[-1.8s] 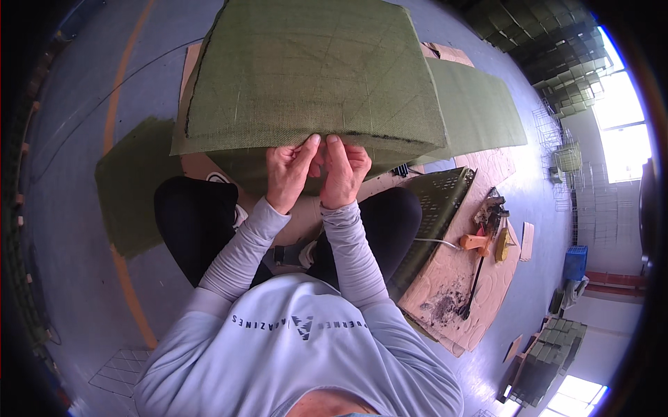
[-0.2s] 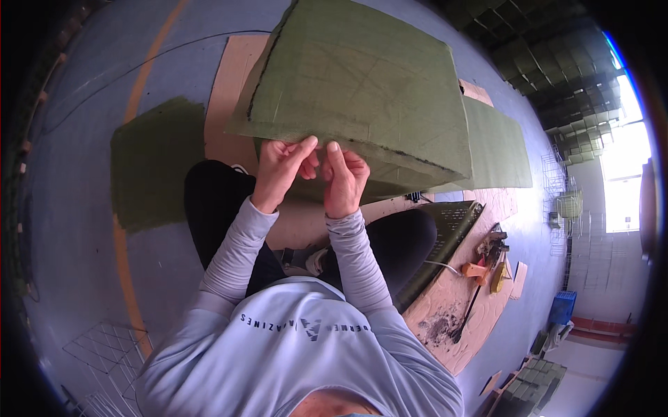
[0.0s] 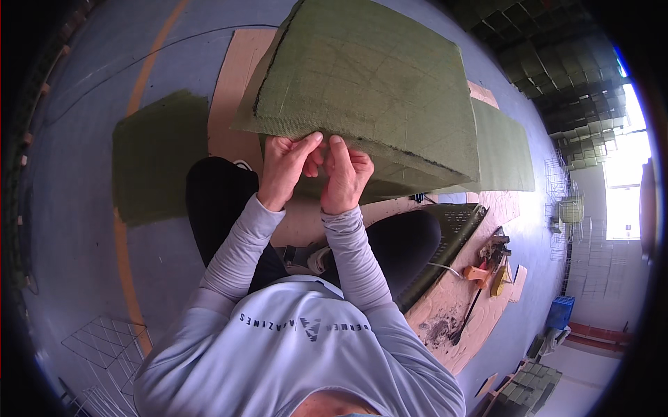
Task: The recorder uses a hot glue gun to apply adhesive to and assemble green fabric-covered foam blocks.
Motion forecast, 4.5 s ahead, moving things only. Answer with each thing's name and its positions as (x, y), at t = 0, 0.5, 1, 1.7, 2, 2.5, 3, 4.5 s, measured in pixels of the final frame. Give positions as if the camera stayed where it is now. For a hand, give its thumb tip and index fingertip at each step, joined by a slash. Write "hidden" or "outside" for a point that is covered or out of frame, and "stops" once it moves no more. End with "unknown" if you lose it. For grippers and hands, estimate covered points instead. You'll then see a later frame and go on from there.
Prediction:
green mesh-covered box frame: (363, 96) (362, 92) (362, 91) (359, 90) (360, 87) (367, 89) (372, 84) (401, 99)
left hand: (317, 134)/(323, 145) (298, 130)/(304, 144) (286, 128)/(290, 140) (268, 125)/(275, 141) (266, 123)/(271, 140) (259, 120)/(262, 136) (211, 85)/(229, 80) (249, 24)/(244, 30)
right hand: (336, 138)/(329, 155) (320, 136)/(314, 153) (308, 134)/(305, 154) (319, 130)/(305, 148) (317, 132)/(303, 145) (320, 133)/(306, 147) (376, 156)/(352, 163) (458, 145)/(444, 139)

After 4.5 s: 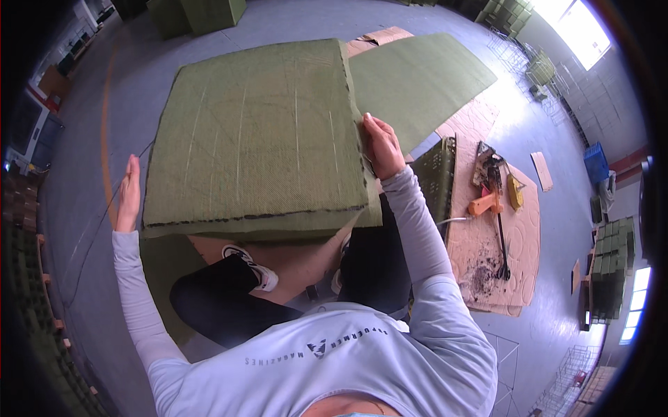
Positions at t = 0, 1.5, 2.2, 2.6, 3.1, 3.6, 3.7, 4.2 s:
left hand: (139, 162)/(144, 163) (137, 160)/(136, 154) (139, 161)/(137, 153) (148, 163)/(147, 158) (143, 164)/(135, 146) (400, 298)/(392, 175) (276, 229)/(247, 125) (161, 182)/(138, 163)
right hand: (363, 115)/(348, 121) (499, 238)/(494, 241) (435, 314)/(433, 312) (474, 290)/(471, 289) (422, 229)/(411, 218) (438, 279)/(367, 190) (419, 289)/(368, 208) (364, 158)/(380, 116)

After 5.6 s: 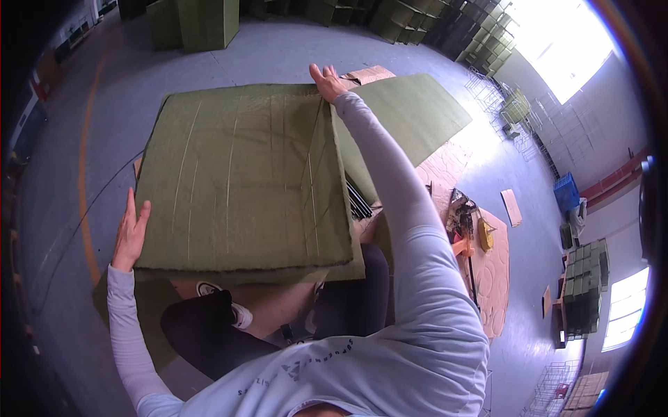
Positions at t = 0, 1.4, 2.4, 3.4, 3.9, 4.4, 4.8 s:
green mesh-covered box frame: (245, 179) (245, 196) (240, 186) stops
right hand: (301, 83)/(317, 75) (362, 190)/(341, 190) (317, 135)/(321, 123) (291, 79)/(300, 79) (306, 117)/(318, 107) (328, 96)/(327, 102) (305, 80)/(306, 83)

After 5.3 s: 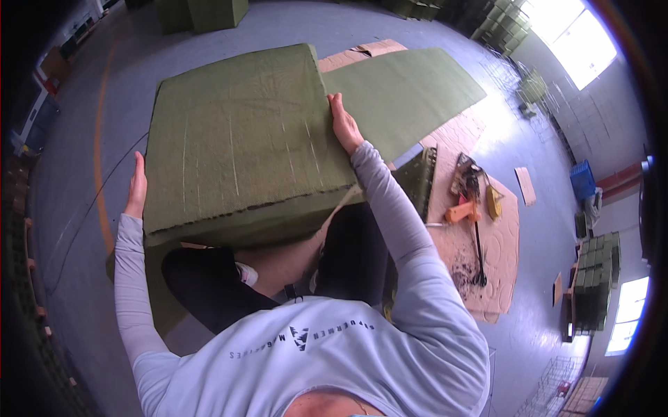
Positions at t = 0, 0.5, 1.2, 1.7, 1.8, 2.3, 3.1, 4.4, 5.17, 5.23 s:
orange hot glue gun: (467, 200) (467, 200) (483, 205) (426, 196) (424, 193) (414, 190) (398, 194) (401, 193) (403, 198) (410, 194)
right hand: (335, 100)/(330, 98) (450, 218)/(448, 232) (465, 211)/(465, 210) (407, 227)/(413, 208) (404, 224)/(410, 205) (399, 222)/(403, 208) (388, 228)/(391, 213) (384, 222)/(390, 212) (394, 211)/(397, 211) (400, 208)/(401, 210)

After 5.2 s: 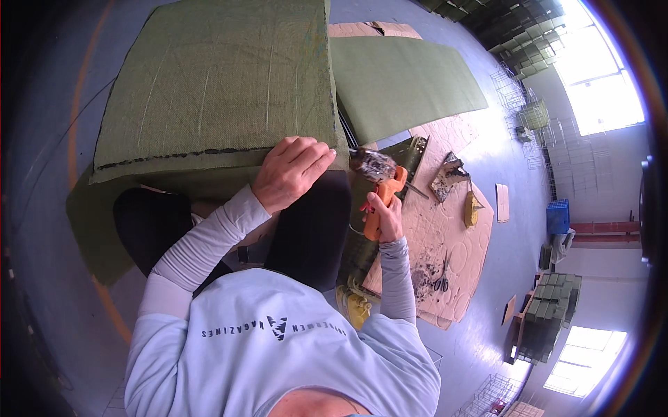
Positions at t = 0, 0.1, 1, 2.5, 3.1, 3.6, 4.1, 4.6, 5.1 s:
orange hot glue gun: (384, 180) (392, 178) (377, 175) (382, 175) (397, 159) (397, 171) (394, 164) (392, 165) (402, 169)
left hand: (319, 165)/(330, 151) (320, 165)/(331, 152) (325, 164)/(334, 153) (323, 164)/(334, 153) (305, 170)/(317, 157) (301, 169)/(314, 157) stops
right hand: (371, 192)/(373, 193) (377, 191)/(378, 192) (362, 190)/(365, 189) (366, 194)/(367, 192) (377, 192)/(385, 177) (382, 204)/(386, 185) (378, 197)/(381, 181) (373, 197)/(378, 182) (379, 203)/(385, 188)

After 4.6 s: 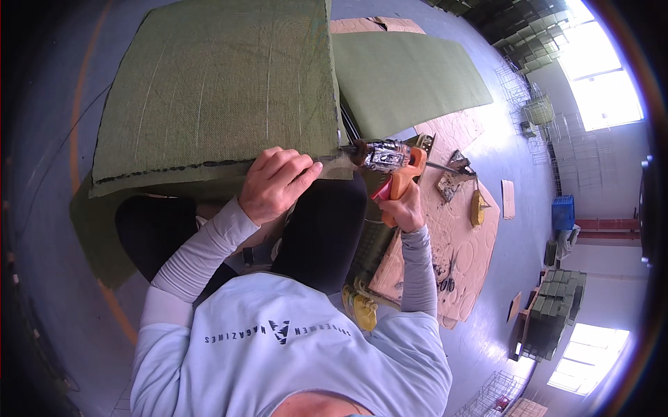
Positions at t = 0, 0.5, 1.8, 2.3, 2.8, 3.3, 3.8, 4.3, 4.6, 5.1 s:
green mesh-covered box frame: (223, 91) (223, 90) (214, 90) (212, 87) (213, 86) (214, 86) (214, 84) stops
orange hot glue gun: (399, 168) (409, 171) (392, 120) (386, 98) (381, 96) (384, 118) (380, 72) (375, 47) (372, 33) (369, 20)
right hand: (379, 201)/(384, 185) (385, 207)/(392, 191) (374, 152)/(379, 142) (370, 131)/(376, 124) (364, 129)/(372, 123) (367, 151)/(374, 142) (367, 105)/(374, 101) (363, 76)/(369, 76) (361, 61)/(367, 62) (359, 47)/(367, 46)

